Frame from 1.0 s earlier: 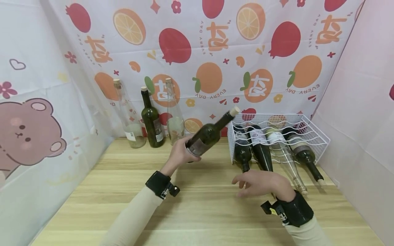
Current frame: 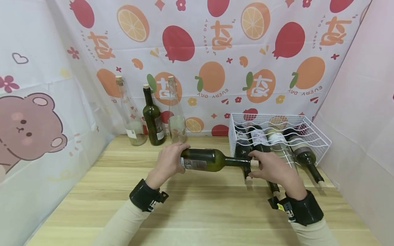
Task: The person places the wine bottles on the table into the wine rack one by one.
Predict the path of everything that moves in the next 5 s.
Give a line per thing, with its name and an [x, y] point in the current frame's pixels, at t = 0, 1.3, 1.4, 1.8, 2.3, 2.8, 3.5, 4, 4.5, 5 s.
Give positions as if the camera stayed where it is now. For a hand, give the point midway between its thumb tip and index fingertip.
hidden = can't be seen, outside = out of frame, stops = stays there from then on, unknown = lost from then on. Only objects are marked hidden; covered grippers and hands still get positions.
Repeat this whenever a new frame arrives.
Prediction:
dark green wine bottle: [212, 160] [214, 167] [214, 166] [215, 162] [223, 149] [241, 141] [263, 128] [285, 126] [296, 128] [309, 129]
left hand: [176, 160] [182, 167] [181, 166] [179, 161] [173, 162] [176, 169] stops
right hand: [238, 166] [223, 173] [221, 171] [223, 165] [239, 154] [254, 147] [276, 140] [295, 139] [306, 143] [314, 145]

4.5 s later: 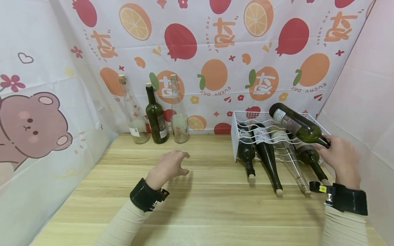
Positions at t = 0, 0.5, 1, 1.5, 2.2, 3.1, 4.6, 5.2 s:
dark green wine bottle: [300, 126] [313, 127] [315, 129] [318, 131] [317, 130] hidden [317, 130] [317, 130]
right hand: [310, 141] [318, 143] [320, 145] [323, 146] [323, 145] unknown

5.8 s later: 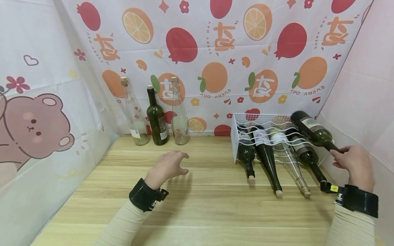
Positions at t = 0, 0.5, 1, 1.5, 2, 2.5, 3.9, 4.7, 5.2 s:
left hand: [178, 166] [177, 166] [178, 167] [177, 167] [177, 165] [176, 163] [171, 140] [171, 130] [172, 131]
right hand: [328, 155] [333, 153] [330, 154] [330, 154] [329, 145] [281, 145] [230, 176] stops

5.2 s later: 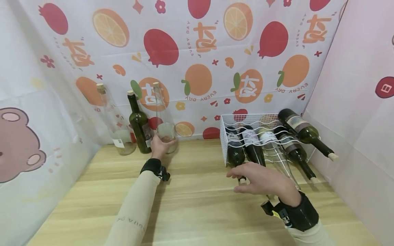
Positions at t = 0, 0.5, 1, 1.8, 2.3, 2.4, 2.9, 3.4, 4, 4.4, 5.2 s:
clear glass wine bottle: [164, 123] [166, 126] [182, 141] [188, 160] [191, 167] [191, 169] [192, 176] [195, 179] [195, 182] [194, 180] [197, 175]
left hand: [158, 137] [157, 144] [158, 160] [158, 172] [156, 178] [156, 178] [156, 180] [159, 182] [159, 184] [159, 184] [156, 175]
right hand: [220, 184] [222, 182] [232, 173] [235, 171] [235, 170] [235, 170] [229, 172] [220, 182] [218, 188] [218, 183] [225, 176]

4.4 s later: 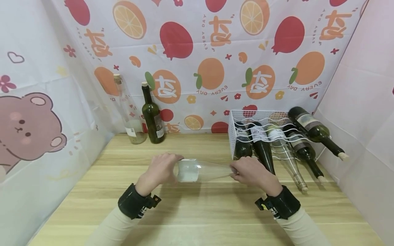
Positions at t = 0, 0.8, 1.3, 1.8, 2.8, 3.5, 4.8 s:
clear glass wine bottle: [204, 170] [206, 165] [208, 160] [213, 153] [231, 138] [244, 131] [264, 121]
left hand: [169, 172] [166, 164] [159, 167] [162, 171] [163, 173] stops
right hand: [225, 175] [233, 169] [240, 164] [246, 162] [262, 155] [275, 153] [288, 147]

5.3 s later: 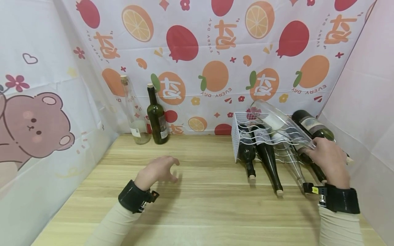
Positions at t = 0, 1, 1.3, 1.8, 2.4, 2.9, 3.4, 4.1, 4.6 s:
clear glass wine bottle: [280, 124] [290, 128] [292, 129] [294, 131] [295, 134] stops
right hand: [299, 151] [303, 155] [303, 156] [302, 158] [299, 159] [294, 163] [299, 161] [303, 163] [303, 163]

